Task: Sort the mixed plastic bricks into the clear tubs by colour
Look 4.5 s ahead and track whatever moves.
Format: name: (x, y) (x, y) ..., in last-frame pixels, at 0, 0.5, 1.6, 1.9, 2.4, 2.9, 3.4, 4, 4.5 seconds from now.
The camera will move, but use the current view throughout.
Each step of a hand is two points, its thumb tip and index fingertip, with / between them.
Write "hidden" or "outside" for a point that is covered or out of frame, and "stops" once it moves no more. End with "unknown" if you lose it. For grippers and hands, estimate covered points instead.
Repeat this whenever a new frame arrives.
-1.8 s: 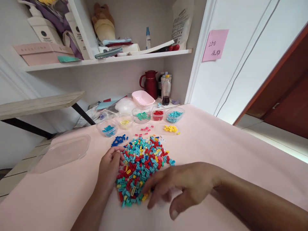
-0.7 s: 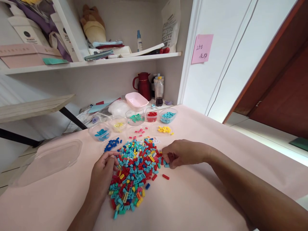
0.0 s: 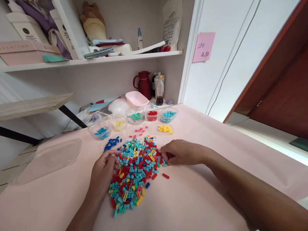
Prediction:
left hand: (117, 155)/(120, 154) (118, 155)/(120, 153) (123, 158)/(127, 156) (126, 161)/(130, 159) stops

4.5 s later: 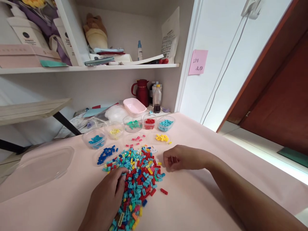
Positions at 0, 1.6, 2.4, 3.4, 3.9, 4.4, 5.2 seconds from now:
left hand: (124, 175)/(128, 173) (110, 176)/(119, 173) (112, 171)/(119, 170) (116, 168)/(120, 167) (116, 168)/(120, 168) (118, 169)/(121, 168) (119, 170)/(123, 171)
right hand: (174, 172)/(169, 170) (104, 142)/(108, 140) (153, 145)/(154, 150) (162, 155)/(155, 154) (161, 154)/(151, 150) (161, 156)/(151, 153) (164, 159)/(160, 161)

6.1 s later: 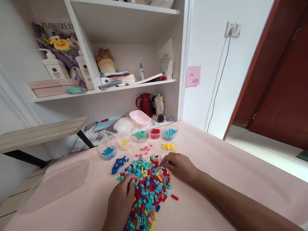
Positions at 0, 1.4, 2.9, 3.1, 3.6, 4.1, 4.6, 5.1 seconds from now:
small light blue brick: (163, 166) (165, 168) (164, 164) (165, 163) (165, 163) (167, 158) (123, 150) hidden
left hand: (133, 180)/(138, 181) (135, 184)/(141, 182) (136, 186)/(141, 183) (136, 187)/(142, 183) (137, 186)/(142, 183) (133, 184)/(140, 185) (131, 184)/(139, 183) (128, 182)/(135, 180)
right hand: (167, 166)/(162, 166) (170, 169)/(165, 168) (166, 163)/(165, 166) (166, 163)/(165, 166) (166, 162)/(166, 167) (168, 158)/(167, 161) (124, 149)/(124, 152) (128, 151)/(125, 153)

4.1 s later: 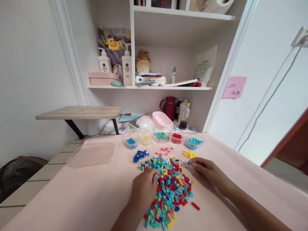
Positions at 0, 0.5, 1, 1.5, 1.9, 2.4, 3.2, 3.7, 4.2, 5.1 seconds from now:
small light blue brick: (190, 163) (150, 141) hidden hidden hidden hidden hidden hidden hidden hidden
left hand: (155, 175)/(160, 178) (153, 174)/(159, 176) (150, 171)/(155, 172) (153, 169)/(156, 172) (155, 170)/(157, 174) (157, 172)/(158, 174) (158, 172)/(158, 174) (158, 172)/(159, 174) (158, 173)/(159, 174) (159, 175)/(160, 175)
right hand: (192, 163)/(189, 166) (151, 141)/(151, 143) (155, 144)/(151, 145) (190, 152)/(186, 153) (197, 183)/(189, 180) (198, 196)/(192, 191) (199, 196)/(193, 193) (198, 198)/(193, 195) (198, 197)/(193, 194) (196, 196)/(193, 194)

